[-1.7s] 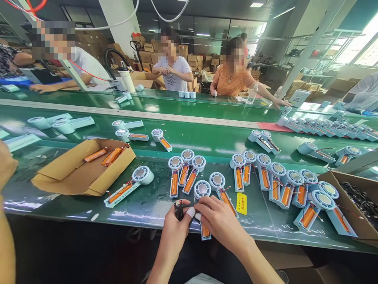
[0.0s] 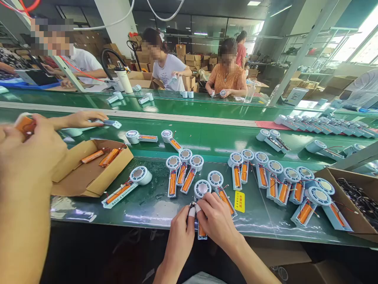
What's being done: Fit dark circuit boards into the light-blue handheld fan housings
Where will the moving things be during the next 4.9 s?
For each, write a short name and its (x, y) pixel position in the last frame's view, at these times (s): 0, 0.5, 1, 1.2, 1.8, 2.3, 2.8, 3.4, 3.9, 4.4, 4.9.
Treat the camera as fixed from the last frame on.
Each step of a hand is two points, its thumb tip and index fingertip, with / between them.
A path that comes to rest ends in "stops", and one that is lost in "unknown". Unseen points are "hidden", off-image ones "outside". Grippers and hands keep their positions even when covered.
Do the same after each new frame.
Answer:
left hand: (193, 211)/(198, 215) (190, 212)/(197, 213) (190, 212)/(201, 209) (191, 211)/(201, 211) (193, 213)/(200, 220) (187, 213)/(190, 203) (189, 218)/(196, 214) (193, 213)/(196, 220) (190, 215)/(192, 209) (188, 218)/(193, 207) (191, 218)/(197, 209)
right hand: (201, 205)/(198, 211) (200, 205)/(198, 213) (205, 205)/(198, 207) (205, 205)/(199, 206) (203, 207)/(196, 207) (217, 214)/(204, 217) (205, 208)/(194, 211) (201, 213)/(190, 212) (199, 210)/(194, 211) (201, 209)/(194, 212) (202, 208)/(192, 209)

